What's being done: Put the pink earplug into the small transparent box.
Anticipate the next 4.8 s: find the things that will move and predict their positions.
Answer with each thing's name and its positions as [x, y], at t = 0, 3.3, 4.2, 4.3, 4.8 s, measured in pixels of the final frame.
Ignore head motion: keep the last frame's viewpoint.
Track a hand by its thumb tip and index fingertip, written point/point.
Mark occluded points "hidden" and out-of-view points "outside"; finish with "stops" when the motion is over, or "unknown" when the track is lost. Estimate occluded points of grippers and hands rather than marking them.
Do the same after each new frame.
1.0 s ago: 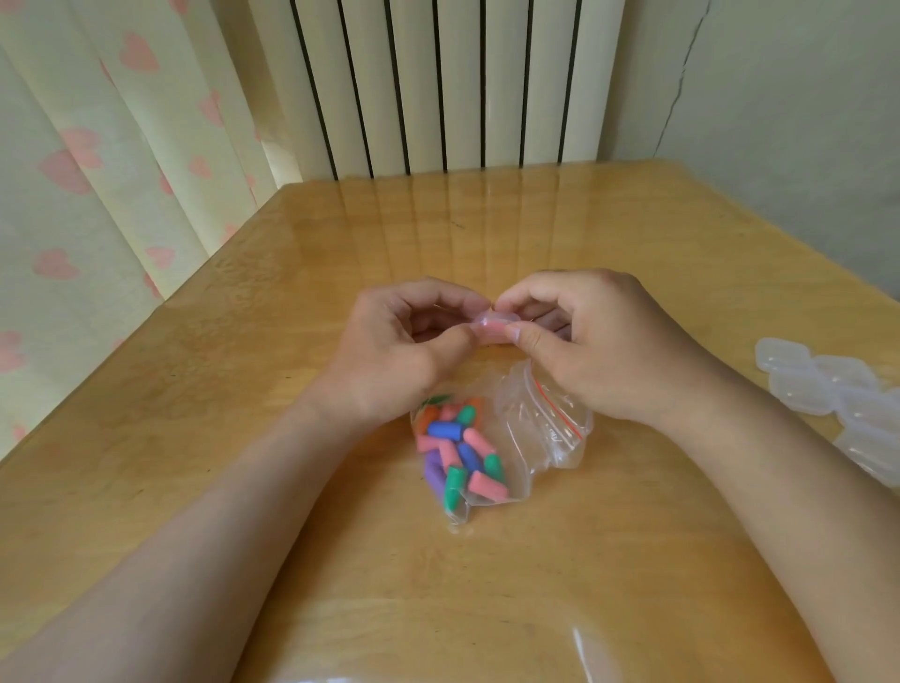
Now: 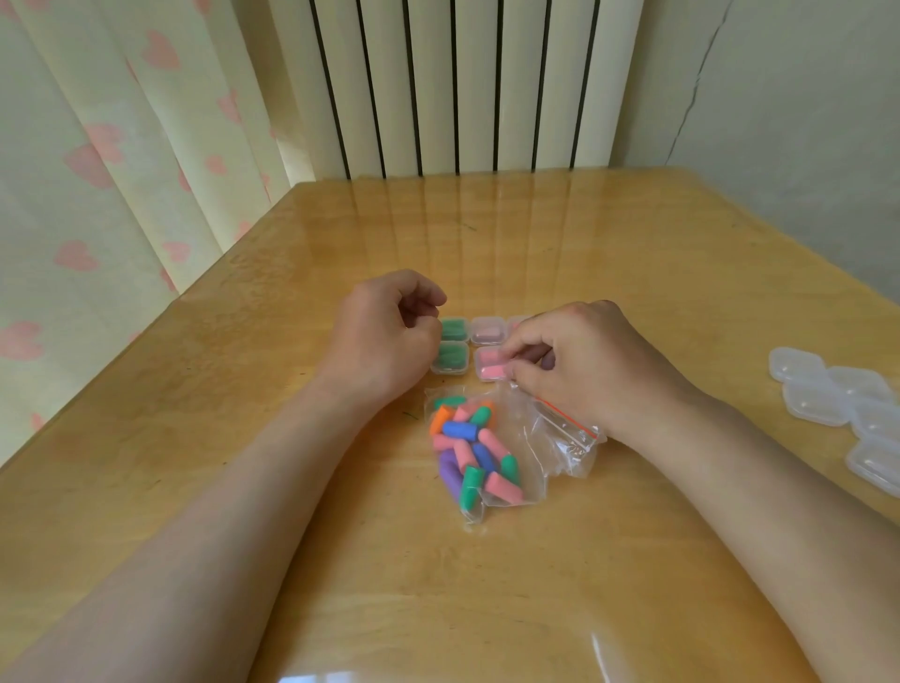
small transparent box: [877, 465] [555, 271] [502, 316] stops
left hand: [420, 316]/[445, 305] [563, 274]/[553, 269] [510, 337]/[502, 278] [512, 334]/[500, 290] [504, 332]/[500, 295]
right hand: [512, 362]/[492, 358] [514, 344]/[508, 365] [514, 347]/[496, 301] [514, 342]/[491, 297] [521, 338]/[490, 300]

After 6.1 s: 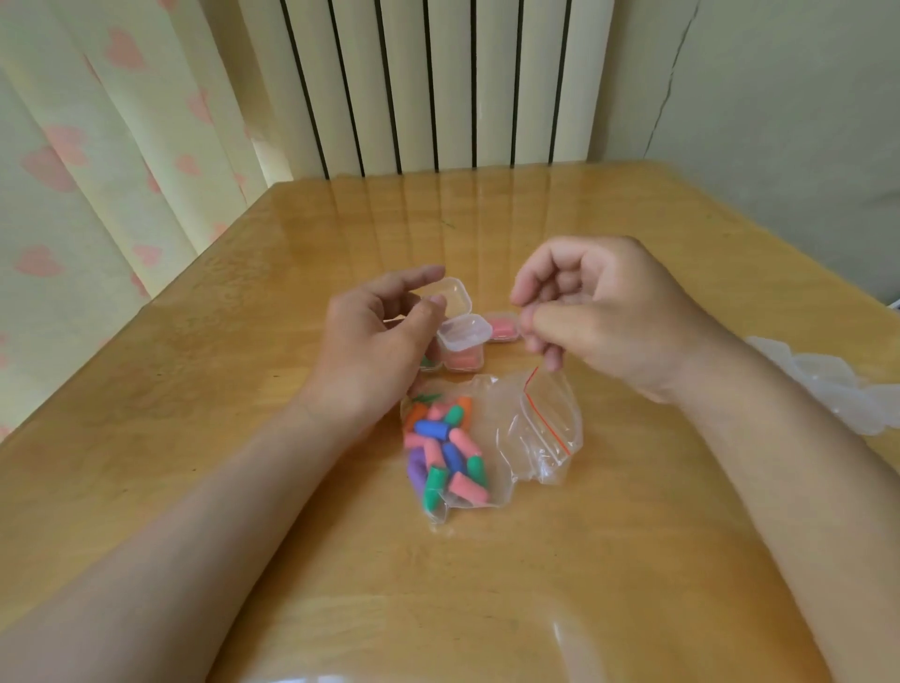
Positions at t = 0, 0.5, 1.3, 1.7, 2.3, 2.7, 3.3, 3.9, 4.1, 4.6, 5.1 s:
small transparent box: [460, 325] [474, 336] [465, 331] [463, 329] [470, 337] [475, 334] [470, 342] [460, 339] [463, 339] [464, 339] [467, 329]
clear zip bag of colorful earplugs: [487, 441] [481, 445] [439, 454] [433, 461] [462, 454] [462, 454] [462, 454] [464, 459] [453, 461] [431, 472] [423, 484]
pink earplug: [463, 442] [463, 442] hidden hidden [490, 343] [482, 342] [478, 344] [469, 338] [470, 339] [474, 340] [478, 343]
left hand: [436, 298]/[443, 269] [446, 315]/[452, 277] [440, 318]/[451, 272] [436, 317]/[452, 268] [452, 319]/[463, 256] [463, 326]/[475, 300] [483, 341]/[474, 314] [464, 334]/[463, 312] [463, 334]/[464, 312] stops
right hand: [527, 321]/[514, 311] [513, 419]/[528, 438] [454, 439]/[439, 440] [459, 454]/[464, 443] [490, 340]/[479, 340] [478, 343]/[469, 326] [493, 334]/[471, 324] [520, 421]/[512, 436] [489, 461]/[479, 472] [432, 461]/[457, 480] [446, 474]/[450, 479]

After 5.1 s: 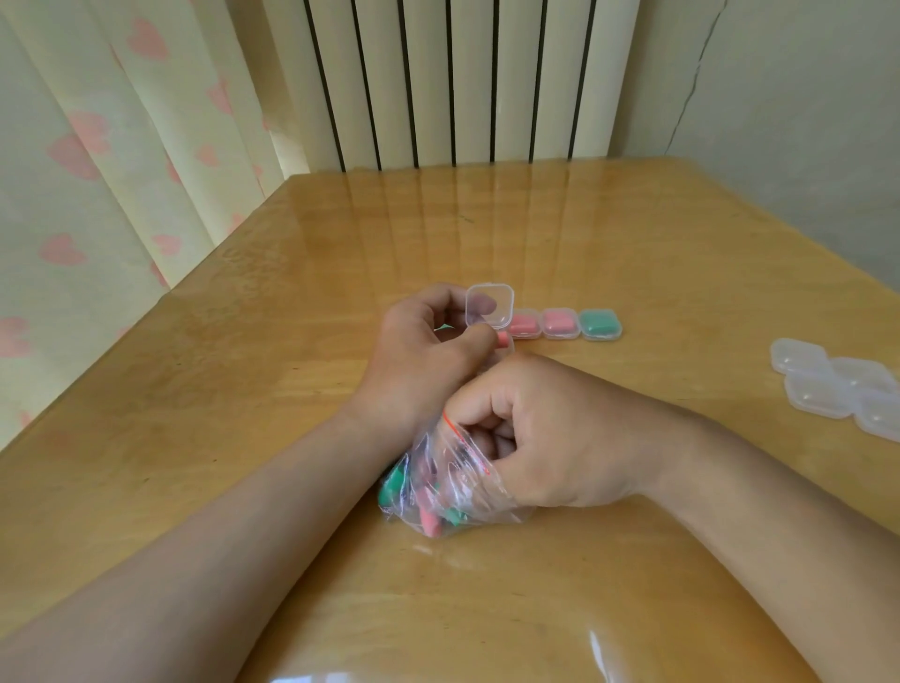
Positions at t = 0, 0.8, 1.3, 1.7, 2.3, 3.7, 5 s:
clear zip bag of colorful earplugs: [444, 482] [440, 492] [436, 494] [437, 494] [445, 477] [474, 469] [474, 469]
pink earplug: [502, 339] [501, 339] [503, 339] [502, 339] hidden hidden [505, 314]
pink earplug: [429, 515] [429, 515] [435, 527] [441, 516] [474, 460] [508, 337] [501, 330]
left hand: [487, 336]/[490, 314] [487, 335]/[491, 315] [487, 337]/[495, 313] [489, 337]/[496, 313] [492, 335]/[495, 312] [498, 322]/[495, 309] [490, 311]/[499, 290]
right hand: [471, 472]/[475, 478] [479, 488]/[505, 479] [467, 491]/[485, 490] [468, 482]/[486, 500] [474, 449]/[482, 442] [526, 329]/[493, 321] [507, 313]/[517, 218]

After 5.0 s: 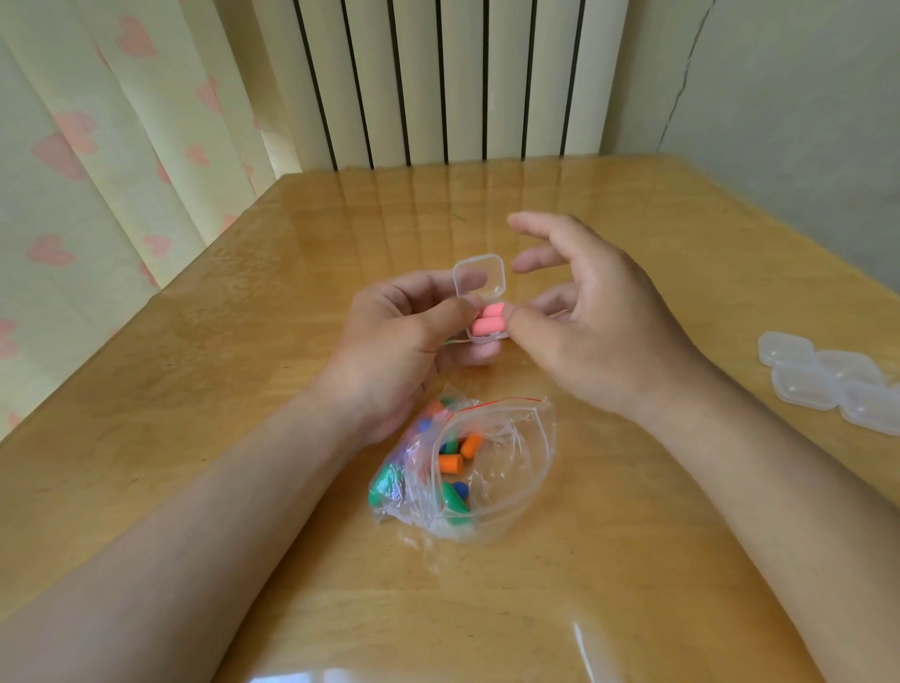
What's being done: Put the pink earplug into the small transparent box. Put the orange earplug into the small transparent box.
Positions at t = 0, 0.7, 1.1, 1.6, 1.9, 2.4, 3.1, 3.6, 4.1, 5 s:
small transparent box: [485, 310] [500, 302] [493, 297] [498, 296] [496, 298] [496, 301] [523, 332] [516, 347] stops
pink earplug: [494, 310] [502, 301] [493, 290] [499, 292] [497, 294] [498, 297] [523, 332] [516, 344] [515, 342] hidden
pink earplug: [488, 325] [499, 311] [493, 299] [500, 305] [497, 307] [498, 311] [521, 342] [516, 354] [515, 352] hidden
left hand: [478, 307]/[487, 287] [481, 302]/[486, 267] [482, 308]/[485, 276] [480, 299]/[484, 286] [483, 306]/[485, 285] [490, 310]/[486, 283] [450, 286]/[466, 283] [445, 306]/[470, 291] [446, 310]/[471, 291] outside
right hand: [494, 308]/[504, 214] [513, 301]/[486, 273] [500, 289]/[490, 272] [490, 293]/[492, 280] [486, 293]/[487, 282] [482, 298]/[489, 286] [520, 348]/[515, 313] [512, 353]/[498, 316] [522, 347]/[500, 318] unknown

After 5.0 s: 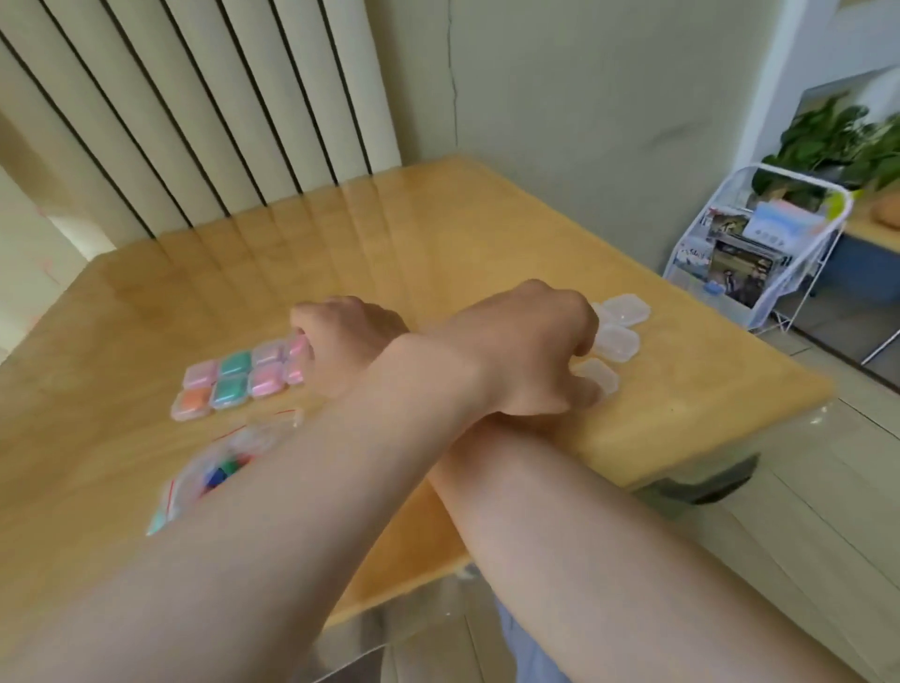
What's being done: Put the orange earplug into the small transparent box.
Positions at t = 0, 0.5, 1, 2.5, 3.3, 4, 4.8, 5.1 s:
small transparent box: [596, 377] [605, 373] [292, 286] [250, 333] [243, 343] [236, 343] [266, 351] [265, 352]
clear zip bag of colorful earplugs: [218, 466] [218, 466] [218, 466] [218, 466] [218, 466] [218, 466] [251, 473] [243, 464]
left hand: [611, 388]/[581, 351] [608, 382]/[593, 361] [304, 305]/[295, 272] [251, 350]/[240, 328] [187, 313]/[211, 317] [203, 330]/[201, 302] [242, 343]/[235, 314] [241, 346]/[235, 317]

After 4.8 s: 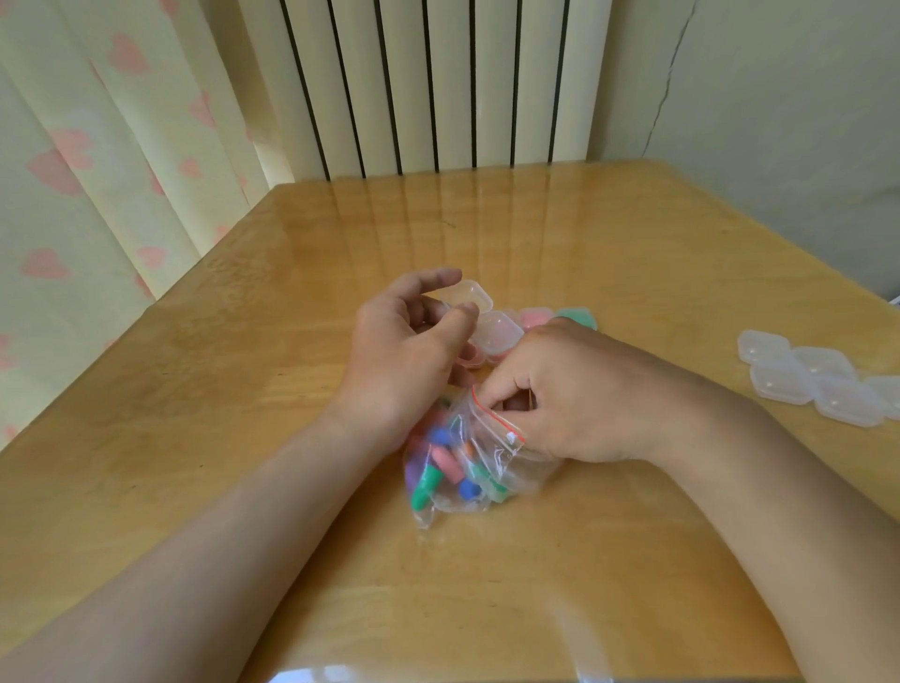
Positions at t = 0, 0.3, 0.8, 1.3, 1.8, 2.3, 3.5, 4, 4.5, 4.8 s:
small transparent box: [488, 324] [485, 325] [474, 314] [493, 323] [496, 325] [489, 330] [474, 330] [473, 325] [462, 315] [478, 318]
clear zip bag of colorful earplugs: [467, 458] [472, 447] [490, 433] [490, 433] [490, 433] [490, 433] [463, 446] [464, 444] [489, 428] [489, 428]
orange earplug: hidden hidden [501, 364] [504, 310] [500, 318] [495, 324] [481, 327] [480, 323] [468, 311] [484, 311]
orange earplug: [446, 453] [446, 453] [446, 453] [446, 453] [446, 453] [446, 453] [446, 453] [454, 434] [500, 380] [505, 320]
left hand: [467, 308]/[463, 275] [463, 311]/[462, 277] [458, 303]/[454, 265] [476, 314]/[473, 252] [495, 318]/[485, 249] [493, 329]/[480, 259] [477, 326]/[466, 263] [475, 325]/[464, 259] [463, 310]/[448, 249] [476, 317]/[461, 251]
right hand: [477, 419]/[521, 450] [490, 411]/[468, 448] [512, 349]/[495, 359] [517, 306]/[508, 307] [511, 313]/[499, 312] [520, 322]/[509, 324] [478, 421]/[500, 434] [464, 426]/[492, 432] [510, 380]/[509, 379] [514, 328]/[516, 324]

